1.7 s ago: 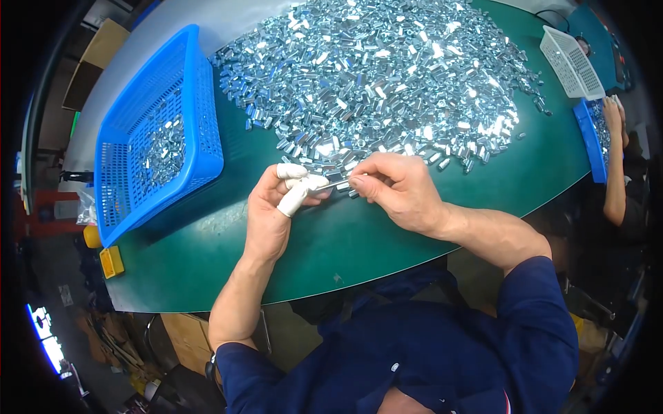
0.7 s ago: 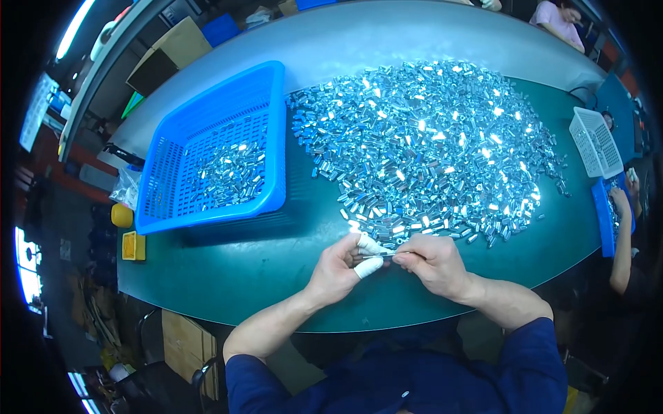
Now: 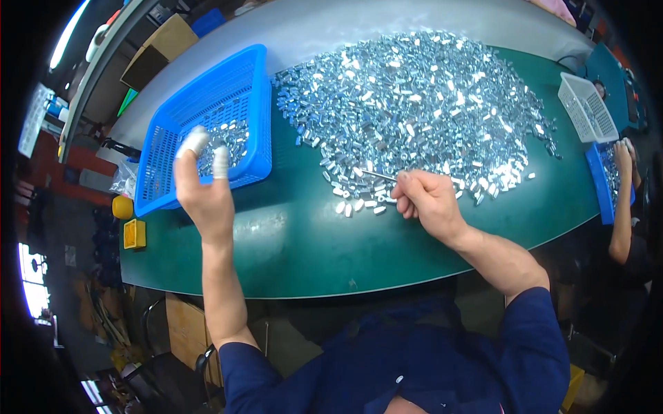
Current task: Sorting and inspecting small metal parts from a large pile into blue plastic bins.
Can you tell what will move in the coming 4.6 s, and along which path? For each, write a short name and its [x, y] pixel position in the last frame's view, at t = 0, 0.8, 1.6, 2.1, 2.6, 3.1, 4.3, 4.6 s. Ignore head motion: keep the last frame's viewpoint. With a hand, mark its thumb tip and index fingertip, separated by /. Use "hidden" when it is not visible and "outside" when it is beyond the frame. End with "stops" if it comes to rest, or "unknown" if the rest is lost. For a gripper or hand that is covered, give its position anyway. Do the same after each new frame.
thin metal gauge rod: [387, 178] [389, 200] [372, 212] [368, 212] [367, 216] [368, 216] [369, 211] [366, 220]
small silver coupling nut: hidden hidden [333, 212] [336, 216] [338, 216] [339, 218] [345, 217] [347, 221]
left hand: [227, 150]/[215, 142] [339, 216]/[339, 204] [337, 221]/[328, 206] [343, 222]/[334, 210] [346, 223]/[335, 213] [347, 225]/[336, 214] [346, 226]/[338, 213] [347, 228]/[341, 219]
right hand: [402, 175]/[394, 198] [386, 200]/[384, 219] [382, 210]/[381, 223] [376, 210]/[379, 221] [377, 215]/[382, 221] [378, 220]/[376, 214] [375, 213]/[376, 210] [369, 223]/[384, 230]

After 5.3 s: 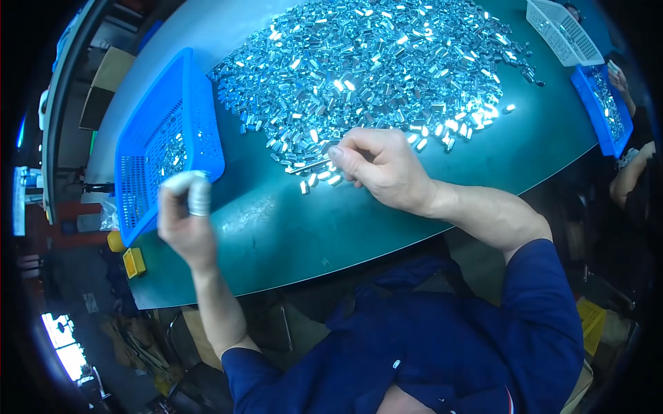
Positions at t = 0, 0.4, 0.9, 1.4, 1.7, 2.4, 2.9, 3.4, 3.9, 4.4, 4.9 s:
thin metal gauge rod: [318, 162] [315, 168] [312, 178] [316, 186] [319, 188] [317, 168] [314, 169] [318, 167] [321, 177] [315, 149] [324, 146]
small silver coupling nut: hidden hidden [289, 194] [297, 200] [307, 196] hidden hidden hidden hidden hidden hidden
small silver coupling nut: hidden hidden hidden hidden hidden hidden [290, 176] [297, 180] [308, 179] hidden hidden
left hand: [203, 179]/[198, 178] [263, 189]/[265, 175] [291, 204]/[288, 191] [302, 207]/[293, 196] [312, 203]/[302, 191] [175, 172]/[165, 162] [291, 181]/[285, 174] [296, 187]/[289, 177] [306, 186]/[298, 176] [184, 159]/[168, 146] [298, 164]/[292, 153]
right hand: [332, 155]/[342, 166] [330, 160]/[336, 170] [326, 168]/[331, 175] [324, 179]/[329, 177] [323, 185]/[336, 185] [326, 156]/[337, 177] [327, 159]/[332, 169] [330, 158]/[330, 163] [326, 168]/[336, 191] [333, 137]/[336, 162] [335, 145]/[342, 157]

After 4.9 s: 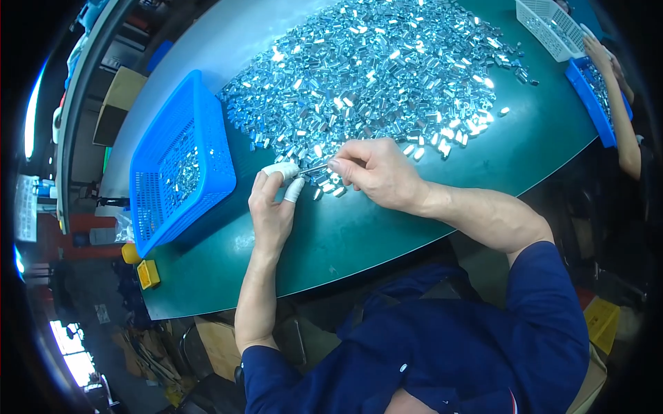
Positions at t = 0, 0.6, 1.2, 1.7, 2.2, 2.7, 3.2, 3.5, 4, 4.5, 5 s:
thin metal gauge rod: [321, 167] [344, 174] [321, 166] [311, 176] [309, 177] [319, 180] [319, 182] [321, 179] [326, 188] [316, 178] [313, 185]
small silver coupling nut: [299, 175] [325, 182] hidden hidden hidden hidden hidden hidden hidden hidden hidden
small silver coupling nut: hidden hidden hidden hidden [307, 200] [295, 185] [303, 192] [305, 192] [321, 196] [163, 186] hidden
left hand: [299, 184]/[293, 174] [330, 192]/[321, 186] [242, 186]/[234, 181] [315, 213]/[308, 203] [303, 214]/[308, 197] [298, 192]/[288, 181] [307, 201]/[300, 185] [310, 202]/[301, 189] [320, 206]/[314, 194] [180, 190]/[169, 179] [283, 196]/[281, 182]
right hand: [331, 165]/[339, 176] [345, 174]/[353, 182] [332, 163]/[333, 167] [322, 174]/[325, 178] [320, 174]/[323, 177] [329, 172]/[332, 175] [330, 178]/[333, 182] [331, 178]/[335, 179] [328, 193]/[342, 191] [326, 167]/[338, 182] [321, 179]/[330, 187]

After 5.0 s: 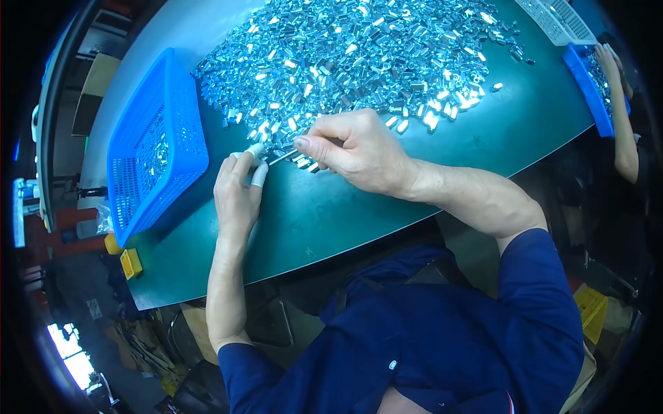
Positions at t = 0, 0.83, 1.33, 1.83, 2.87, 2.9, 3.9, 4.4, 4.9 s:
small silver coupling nut: [263, 157] [276, 166] [263, 167] hidden hidden hidden hidden hidden hidden
small silver coupling nut: hidden hidden hidden hidden [267, 161] [267, 162] [128, 162] hidden hidden
small silver coupling nut: hidden hidden hidden hidden hidden hidden hidden [257, 159] [274, 169]
left hand: [262, 168]/[259, 153] [273, 171]/[265, 161] [257, 173]/[248, 163] [245, 162]/[241, 145] [257, 165]/[264, 152] [257, 165]/[264, 152] [148, 167]/[137, 159] [263, 166]/[255, 151] [273, 177]/[268, 167]
right hand: [300, 145]/[311, 155] [302, 145]/[311, 154] [296, 147]/[313, 170] [296, 139]/[310, 163] [301, 145]/[307, 152] [301, 145]/[306, 151] [303, 129]/[312, 154] [298, 137]/[309, 156] [302, 148]/[305, 154]

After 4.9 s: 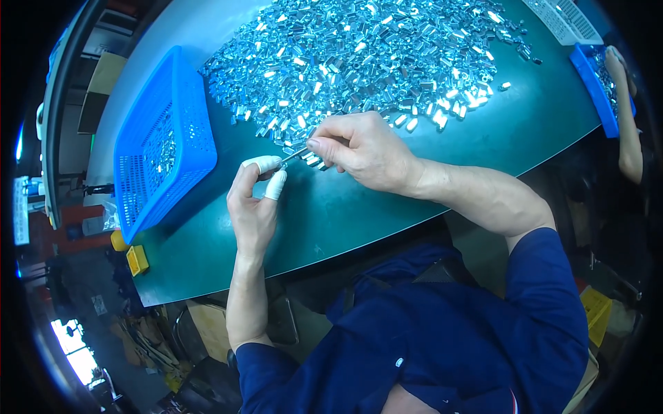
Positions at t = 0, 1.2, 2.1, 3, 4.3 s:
thin metal gauge rod: [302, 151] [301, 126] [295, 152] [299, 157] [306, 115]
small silver coupling nut: hidden hidden [264, 162] [278, 165] [182, 145]
left hand: [283, 174]/[277, 164] [326, 185]/[321, 171] [254, 174]/[261, 159] [271, 170]/[271, 159] [179, 153]/[175, 145]
right hand: [312, 144]/[315, 151] [315, 117]/[320, 142] [307, 142]/[316, 159] [304, 145]/[321, 168] [318, 102]/[320, 139]

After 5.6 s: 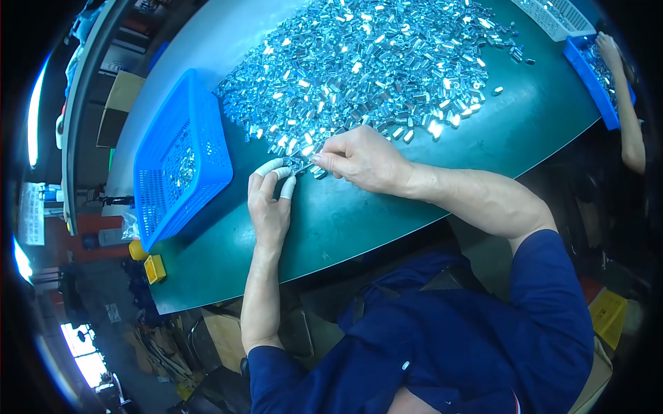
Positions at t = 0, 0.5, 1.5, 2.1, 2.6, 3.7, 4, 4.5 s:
thin metal gauge rod: [308, 157] [312, 169] [314, 171] [312, 167] [312, 185] [322, 192] [318, 195] [310, 163]
small silver coupling nut: hidden [299, 176] [300, 177] [295, 178] [293, 192] [310, 197] [302, 196] hidden
left hand: [292, 180]/[286, 172] [299, 183]/[294, 175] [303, 185]/[293, 173] [296, 186]/[289, 175] [301, 201]/[289, 183] [323, 199]/[308, 199] [307, 198]/[299, 198] [188, 172]/[177, 167]
right hand: [314, 159]/[332, 170] [315, 165]/[324, 167] [314, 160]/[332, 173] [315, 160]/[326, 177] [316, 189]/[314, 191] [326, 203]/[320, 198] [321, 202]/[319, 198] [320, 177]/[324, 183]

